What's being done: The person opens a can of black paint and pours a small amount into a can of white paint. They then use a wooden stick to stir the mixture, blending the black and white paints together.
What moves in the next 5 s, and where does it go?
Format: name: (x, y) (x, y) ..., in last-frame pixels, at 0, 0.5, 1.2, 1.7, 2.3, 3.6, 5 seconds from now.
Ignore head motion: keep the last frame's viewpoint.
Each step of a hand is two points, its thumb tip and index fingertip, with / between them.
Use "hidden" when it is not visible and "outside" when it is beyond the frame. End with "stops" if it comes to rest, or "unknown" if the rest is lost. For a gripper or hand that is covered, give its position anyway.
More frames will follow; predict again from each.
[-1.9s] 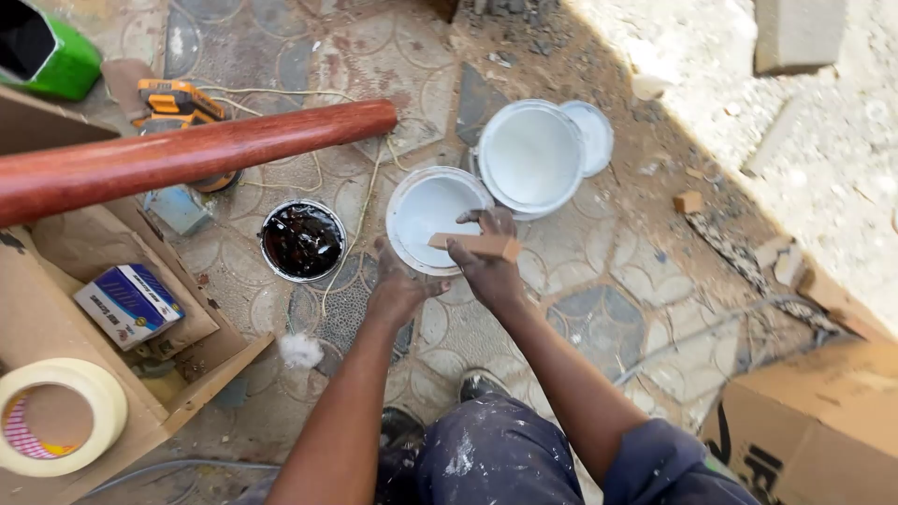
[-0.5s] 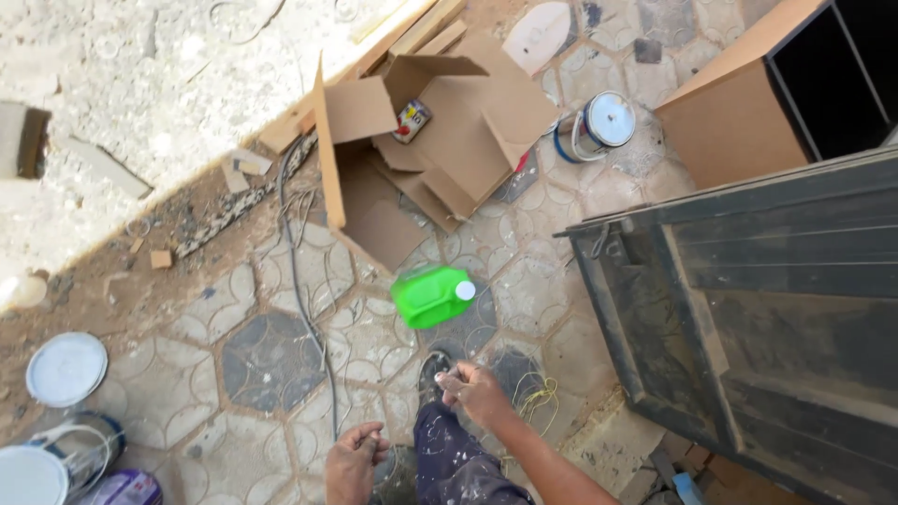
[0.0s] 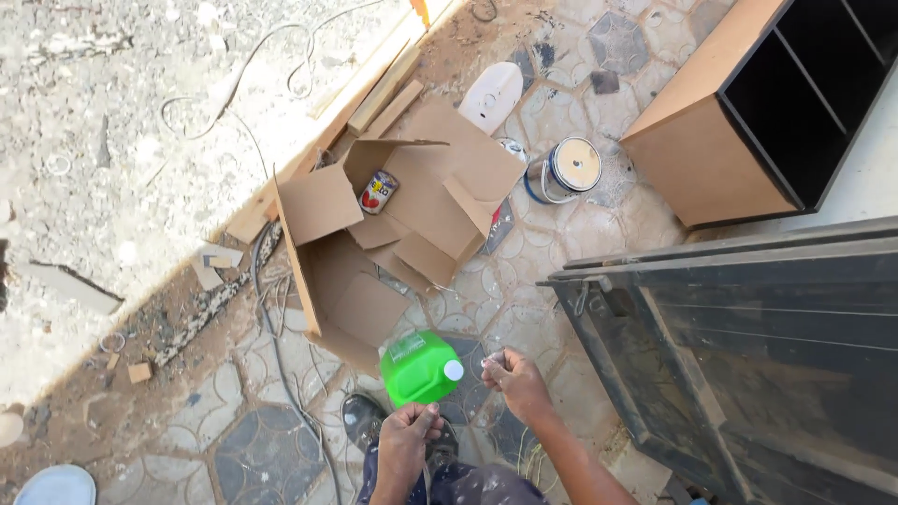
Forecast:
metal can of black paint: (561, 173) (561, 173) (562, 175) (564, 184) (563, 201) outside (222, 471)
round metal lid with black underside: (577, 164) (577, 164) (578, 164) (577, 173) (579, 188) outside (211, 483)
left hand: (434, 406)/(435, 418) (453, 280)/(457, 286) (543, 168)/(542, 168) (557, 170)/(552, 170) (555, 190)/(551, 191) outside (379, 240)/(381, 237)
right hand: (486, 363)/(490, 370) (505, 251)/(505, 255) (589, 152)/(603, 140) (580, 151)/(592, 142) (596, 127)/(595, 140) outside (392, 207)/(390, 175)

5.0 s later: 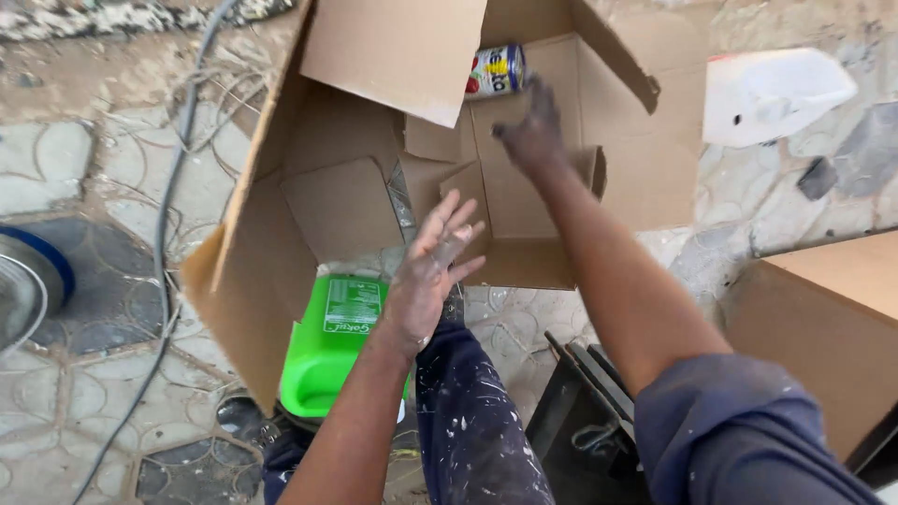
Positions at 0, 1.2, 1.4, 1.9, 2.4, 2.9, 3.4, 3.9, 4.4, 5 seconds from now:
small printed tin can: (492, 72) (168, 497) outside outside outside outside outside outside hidden hidden
left hand: (464, 230)/(457, 191) outside outside outside outside outside outside outside outside outside
right hand: (494, 124)/(535, 74) outside outside outside outside outside outside outside outside outside

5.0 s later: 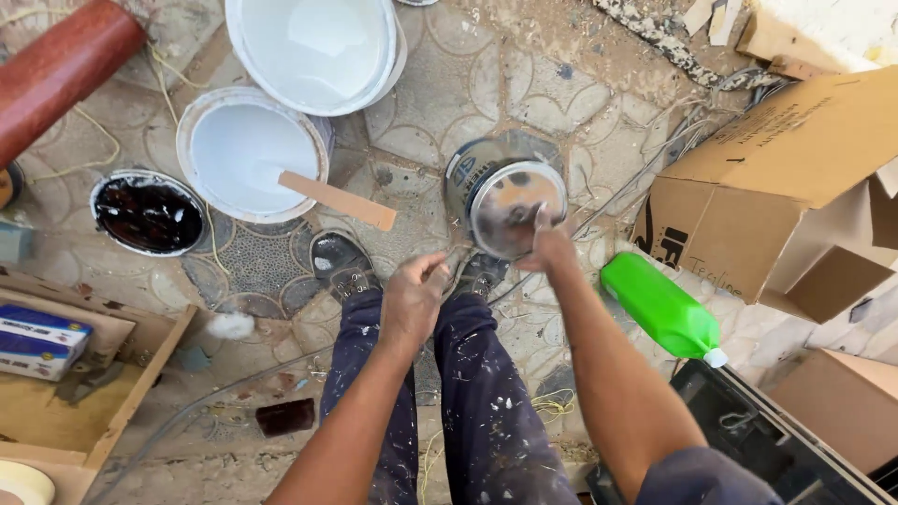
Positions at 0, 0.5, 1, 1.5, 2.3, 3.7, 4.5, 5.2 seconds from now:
wooden stirring stick: (334, 199) (334, 199) (334, 199) (334, 199) (334, 199) (308, 230) (238, 257) (239, 246)
metal can of black paint: (502, 195) (462, 193) (470, 198) (459, 210) (442, 217) (482, 194) (435, 176) (431, 149)
round metal lid with black underside: (518, 209) (483, 210) (483, 217) (515, 264) (490, 90) stops
left hand: (443, 265)/(442, 255) (486, 223)/(480, 171) (482, 225)/(480, 176) (526, 277)/(527, 279) (479, 168)/(456, 165) (312, 244)/(316, 233) (241, 306)/(240, 267) (246, 292)/(246, 266)
right hand: (546, 203)/(570, 219) (474, 238)/(528, 201) (488, 250)/(485, 247) (542, 241)/(543, 222) (495, 243)/(492, 232) (515, 239)/(510, 217) (452, 262)/(445, 220) (425, 260)/(493, 201)

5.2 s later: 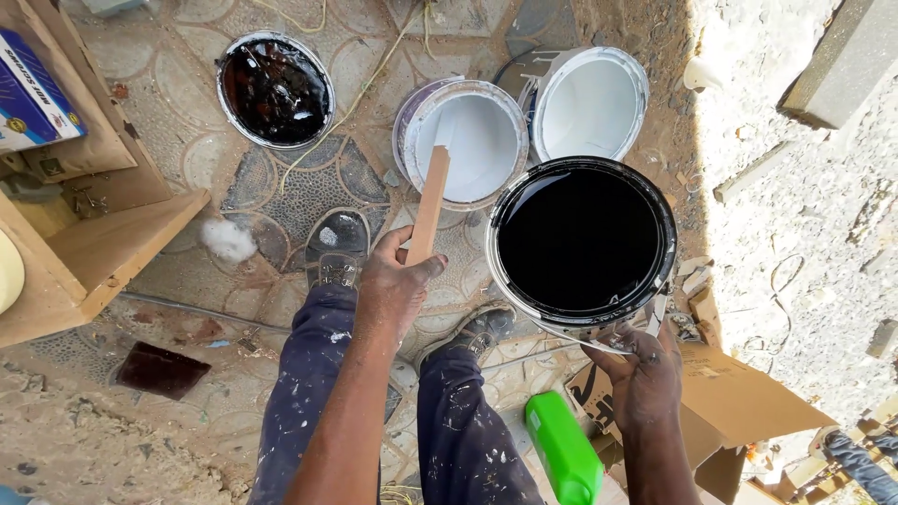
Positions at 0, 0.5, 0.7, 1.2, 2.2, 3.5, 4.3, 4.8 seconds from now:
metal can of black paint: (581, 244) (591, 242) (592, 242) (606, 249) (613, 262) (509, 260) (541, 271) (547, 264)
left hand: (442, 256)/(420, 228) (432, 247)/(418, 232) (430, 246)/(420, 231) (407, 227)/(414, 231) (400, 224)/(406, 235) (372, 284)/(389, 284) (545, 294)/(512, 270) (525, 273)/(510, 249)
right hand: (619, 336)/(661, 322) (634, 341)/(668, 313) (639, 338)/(641, 305) (644, 352)/(659, 320) (639, 358)/(630, 330) (516, 313)/(521, 288) (574, 318)/(571, 297) (592, 263)/(572, 236)

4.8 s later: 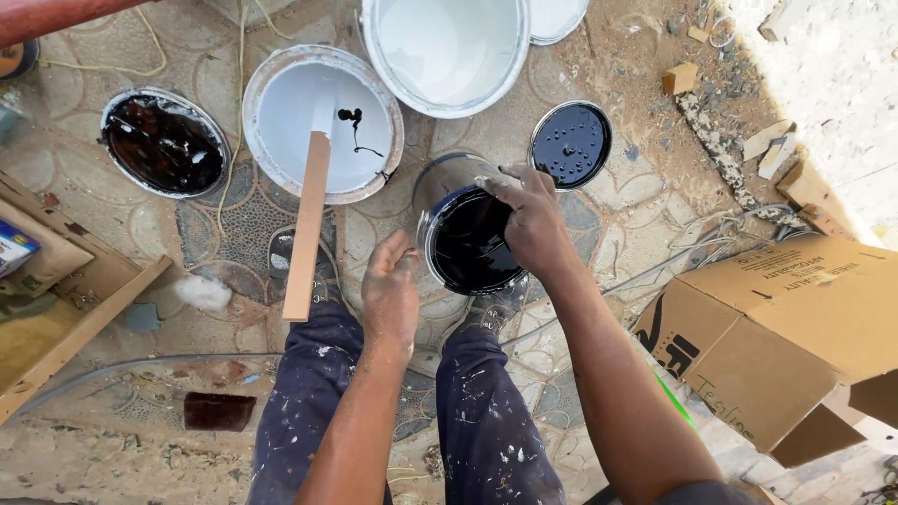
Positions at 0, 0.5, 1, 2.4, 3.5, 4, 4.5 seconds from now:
wooden stirring stick: (307, 222) (307, 222) (307, 222) (311, 172) (318, 178) (295, 184) (361, 194)
left hand: (412, 256)/(402, 231) (452, 285)/(444, 270) (451, 284)/(441, 276) (244, 224)/(244, 193) (238, 229)/(280, 194) (299, 235)/(296, 200) (266, 223)/(292, 208)
right hand: (522, 210)/(484, 185) (573, 263)/(548, 227) (599, 286)/(557, 270) (282, 202)/(291, 161) (275, 163)/(285, 145) (269, 169)/(270, 155) (329, 185)/(345, 164)

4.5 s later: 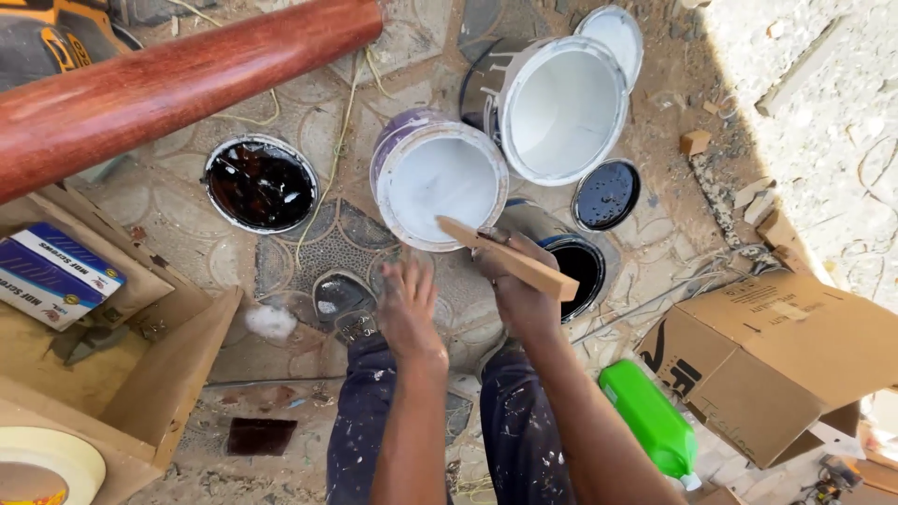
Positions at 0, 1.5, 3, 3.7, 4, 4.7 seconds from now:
wooden stirring stick: (505, 258) (534, 194) (447, 232) (470, 251) (486, 233) (458, 225)
left hand: (401, 274)/(412, 259) (540, 274)/(541, 262) (426, 281)/(424, 257) (366, 219)/(370, 227) (363, 209)/(370, 208) (355, 238)/(355, 250)
right hand: (486, 252)/(500, 236) (596, 190)/(597, 190) (432, 234)/(427, 224) (440, 245)/(445, 238) (435, 243)/(445, 226) (426, 219)/(453, 217)

